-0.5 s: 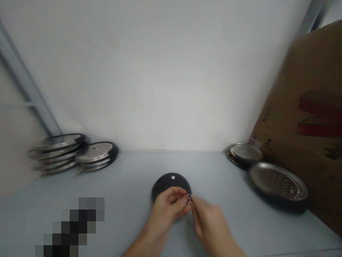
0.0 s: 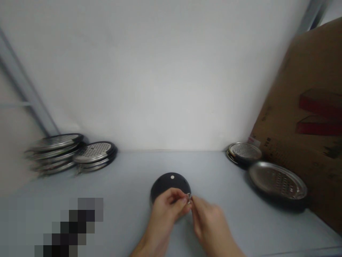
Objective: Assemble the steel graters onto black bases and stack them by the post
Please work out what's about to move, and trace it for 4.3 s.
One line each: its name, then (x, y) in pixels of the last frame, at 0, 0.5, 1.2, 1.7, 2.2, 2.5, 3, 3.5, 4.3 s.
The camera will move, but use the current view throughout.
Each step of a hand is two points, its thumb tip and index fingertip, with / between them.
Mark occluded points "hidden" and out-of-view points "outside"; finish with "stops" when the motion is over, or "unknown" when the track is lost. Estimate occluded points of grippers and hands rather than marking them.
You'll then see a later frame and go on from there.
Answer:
round steel grater with black base: (170, 186) (170, 186) (170, 186) (171, 193) (172, 194) (171, 194) (172, 193) (175, 190) (175, 191)
small metal clip: (189, 198) (189, 198) (183, 207) (167, 209) (168, 210) (167, 210) (169, 210) (176, 205) hidden
left hand: (191, 196)/(184, 198) (190, 196)/(182, 195) (183, 208)/(185, 208) (164, 210)/(168, 213) (162, 212)/(166, 217) (164, 212)/(166, 218) (165, 211)/(169, 217) (171, 208)/(176, 211) (181, 216)/(183, 199)
right hand: (195, 208)/(185, 206) (193, 210)/(184, 208) (180, 212)/(178, 199) (175, 211)/(166, 211) (178, 216)/(165, 212) (179, 221)/(166, 213) (178, 217)/(170, 218) (183, 210)/(173, 213) (186, 208)/(175, 209)

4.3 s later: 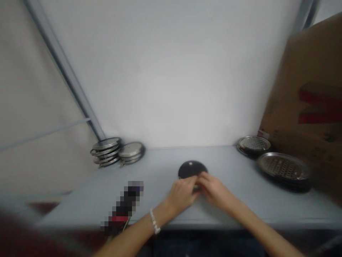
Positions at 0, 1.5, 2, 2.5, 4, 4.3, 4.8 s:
round steel grater with black base: (192, 173) (131, 148) (134, 145) stops
round black base: (284, 185) (284, 185) (276, 177) (278, 178) (202, 172) (214, 171) (211, 167)
silver rimmed grater plate: (284, 167) (284, 167) (280, 163) (278, 164) (176, 178) (174, 179) (187, 179)
round gold tray: hidden hidden hidden hidden (177, 189) (176, 191) (176, 176)
perforated steel grater disc: (284, 168) (284, 168) (280, 165) (277, 165) (175, 179) (174, 179) (187, 180)
left hand: (198, 191)/(199, 179) (122, 152)/(121, 154) unknown
right hand: (201, 184)/(193, 185) (209, 192)/(207, 198) (270, 180)/(273, 174) (284, 179)/(288, 175) (224, 180)/(213, 172) (231, 176)/(223, 167) (218, 171)/(212, 163)

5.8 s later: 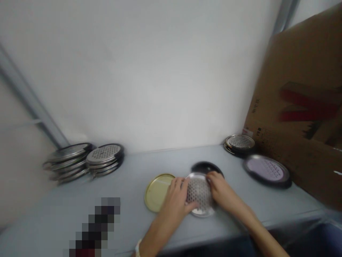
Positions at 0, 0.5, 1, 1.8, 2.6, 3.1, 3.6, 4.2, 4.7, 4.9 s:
silver rimmed grater plate: (200, 194) (200, 191) (204, 184) stops
round gold tray: (161, 192) (161, 192) (161, 192) (161, 197) (163, 201) (168, 211) (169, 213) (169, 212) (173, 215) (174, 215)
perforated steel grater disc: (199, 193) (196, 189) (164, 181) (162, 192) (163, 198) (170, 206) (172, 207) (172, 206) (175, 208) (176, 209)
left hand: (195, 204)/(192, 180) (196, 206)/(190, 178) (165, 190)/(162, 170) (153, 207)/(160, 181) (152, 185)/(158, 178) (154, 192)/(160, 187) (156, 196)/(162, 193) (156, 196)/(162, 195) (159, 196)/(166, 196) (160, 195)/(166, 196)
right hand: (211, 182)/(203, 181) (212, 181)/(204, 177) (215, 178)/(212, 178) (214, 181)/(212, 179) (214, 180)/(211, 175) (176, 222)/(167, 216) (172, 230)/(164, 216) (173, 218)/(167, 215) (172, 223)/(172, 217) (172, 223)/(173, 216)

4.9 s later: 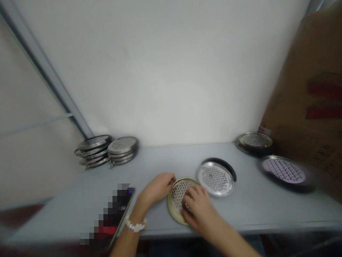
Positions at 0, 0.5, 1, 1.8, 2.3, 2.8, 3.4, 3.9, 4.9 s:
round gold tray: (185, 201) (186, 199) (186, 197) (187, 195) (187, 193) stops
perforated steel grater disc: (185, 198) (185, 196) (186, 194) (187, 190) stops
left hand: (170, 185)/(176, 186) (171, 184)/(178, 181) (175, 186)/(178, 184) (174, 195)/(179, 185) (177, 196)/(182, 184) (178, 194)/(182, 186) (179, 194)/(182, 186) (179, 191)/(183, 185) (180, 191)/(184, 186)
right hand: (182, 211)/(182, 205) (184, 207)/(183, 205) (185, 205)/(183, 203) (187, 201)/(184, 199) (188, 200)/(185, 197) (190, 199)/(186, 198) (189, 199)/(187, 199) (191, 199)/(188, 197) (192, 199)/(188, 196)

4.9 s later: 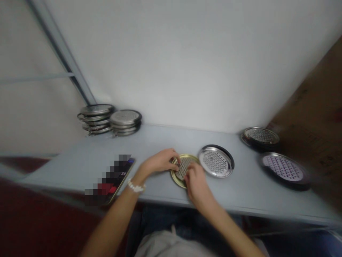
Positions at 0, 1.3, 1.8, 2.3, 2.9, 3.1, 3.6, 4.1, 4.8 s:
left hand: (177, 168)/(181, 165) (175, 171)/(181, 168) (174, 173)/(181, 168) (177, 165)/(182, 164) (187, 196)/(193, 168) (185, 194)/(192, 171) (184, 192)/(193, 171) (186, 194)/(194, 169) (179, 185)/(184, 164)
right hand: (187, 177)/(183, 174) (187, 176)/(182, 172) (185, 176)/(182, 173) (187, 173)/(184, 174) (223, 153)/(220, 154) (231, 151)/(228, 152) (229, 155)/(229, 154) (228, 158)/(225, 152) (226, 158)/(225, 152)

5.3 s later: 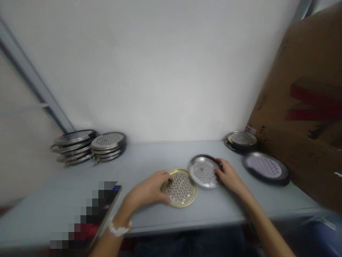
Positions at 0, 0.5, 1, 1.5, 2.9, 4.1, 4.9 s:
round gold tray: (180, 188) (171, 183) (168, 182) stops
perforated steel grater disc: (180, 188) (171, 183) (169, 182) stops
left hand: (171, 201)/(174, 182) (164, 186)/(166, 176) (164, 182)/(168, 169) (191, 191)/(198, 187) (201, 197)/(203, 201) (154, 172)/(154, 172) (161, 173)/(162, 171)
right hand: (216, 167)/(214, 160) (213, 171)/(210, 168) (210, 189)/(205, 185) (217, 187)/(211, 186) (217, 187)/(210, 184) (208, 184)/(206, 184) (211, 180)/(208, 177)

